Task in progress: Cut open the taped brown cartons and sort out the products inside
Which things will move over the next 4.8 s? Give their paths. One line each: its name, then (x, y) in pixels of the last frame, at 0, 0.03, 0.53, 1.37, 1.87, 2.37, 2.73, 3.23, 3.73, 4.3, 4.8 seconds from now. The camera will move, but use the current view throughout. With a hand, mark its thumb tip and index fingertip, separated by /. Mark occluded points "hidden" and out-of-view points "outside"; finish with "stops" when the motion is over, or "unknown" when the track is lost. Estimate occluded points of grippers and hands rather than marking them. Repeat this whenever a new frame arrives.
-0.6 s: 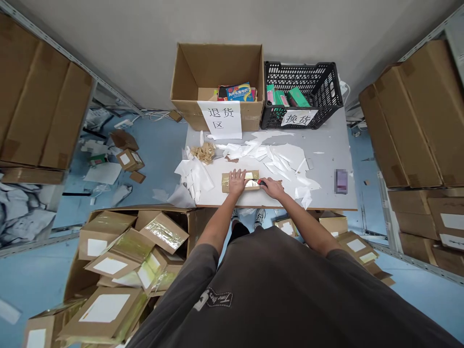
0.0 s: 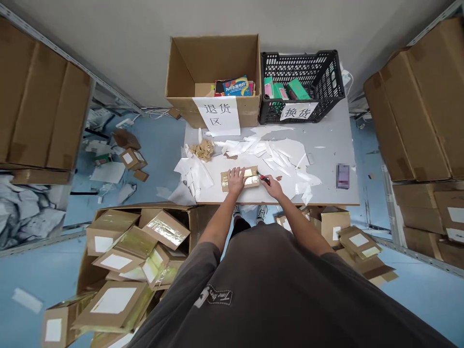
small taped brown carton: (240, 179) (240, 179) (241, 178) (240, 179) (243, 181) (238, 173) (241, 175) (242, 174) (245, 174) (245, 171) (247, 176)
red and black utility knife: (265, 180) (264, 180) (266, 180) (265, 183) (260, 189) (253, 181) (253, 176) (243, 164) (246, 169) (262, 186) (267, 185)
left hand: (248, 175)/(245, 168) (247, 175)/(245, 168) (247, 174)/(245, 166) (245, 192)/(235, 175) (236, 187)/(234, 183) (236, 182)/(233, 178) (240, 187)/(234, 163) (246, 186)/(236, 163) (246, 186)/(235, 163) (246, 184)/(235, 163) (251, 191)/(243, 172)
right hand: (263, 181)/(264, 178) (262, 182)/(263, 179) (262, 183)/(265, 180) (259, 176)/(260, 177) (255, 187)/(251, 180) (246, 178)/(243, 173) (245, 172)/(246, 172) (241, 163)/(244, 163) (244, 170)/(247, 168) (261, 191)/(262, 190) unknown

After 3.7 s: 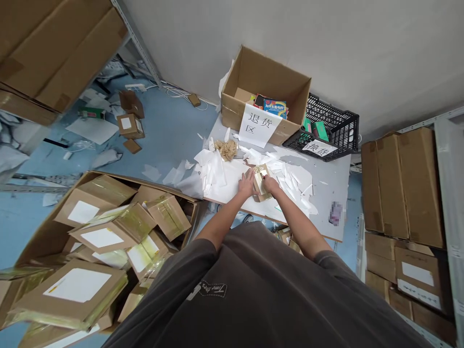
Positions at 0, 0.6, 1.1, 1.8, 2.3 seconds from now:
red and black utility knife: (264, 179) (274, 199) (278, 199) (284, 200) (281, 195)
left hand: (260, 194)/(256, 170) (261, 193)/(255, 170) (263, 201)/(260, 181) (263, 200)/(269, 191) (263, 200)/(269, 191)
right hand: (263, 179)/(264, 178) (272, 203)/(272, 202) unknown

